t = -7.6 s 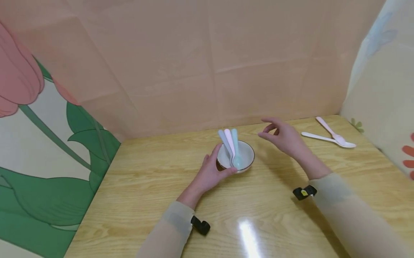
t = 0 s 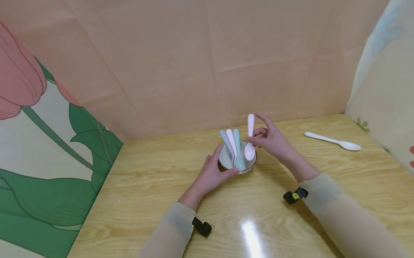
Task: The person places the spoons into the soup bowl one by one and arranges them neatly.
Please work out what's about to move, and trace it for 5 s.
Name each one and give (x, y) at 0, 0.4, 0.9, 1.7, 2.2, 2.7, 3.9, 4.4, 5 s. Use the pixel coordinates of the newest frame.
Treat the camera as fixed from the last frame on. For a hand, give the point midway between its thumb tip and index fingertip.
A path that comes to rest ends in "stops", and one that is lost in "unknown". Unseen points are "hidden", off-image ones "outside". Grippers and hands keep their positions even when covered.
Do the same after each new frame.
pink plastic spoon: (250, 138) (247, 140) (245, 144) (242, 148) stops
right hand: (259, 125) (255, 129) (251, 133) (248, 136) (249, 140) (249, 140) (253, 136) (261, 129) (278, 121)

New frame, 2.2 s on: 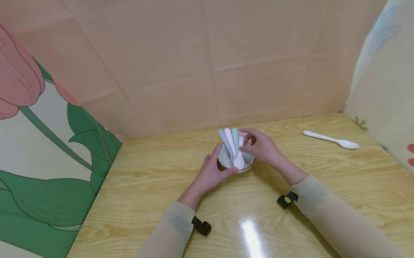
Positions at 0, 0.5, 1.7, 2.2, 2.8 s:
right hand: (248, 139) (248, 139) (252, 135) (260, 129) (277, 120)

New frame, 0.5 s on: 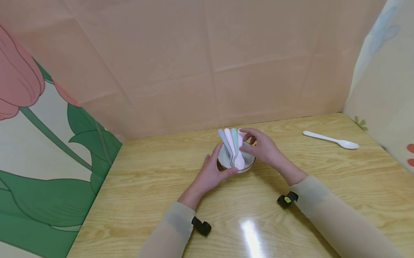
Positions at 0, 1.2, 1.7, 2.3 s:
right hand: (248, 139) (252, 136) (260, 129) (277, 120)

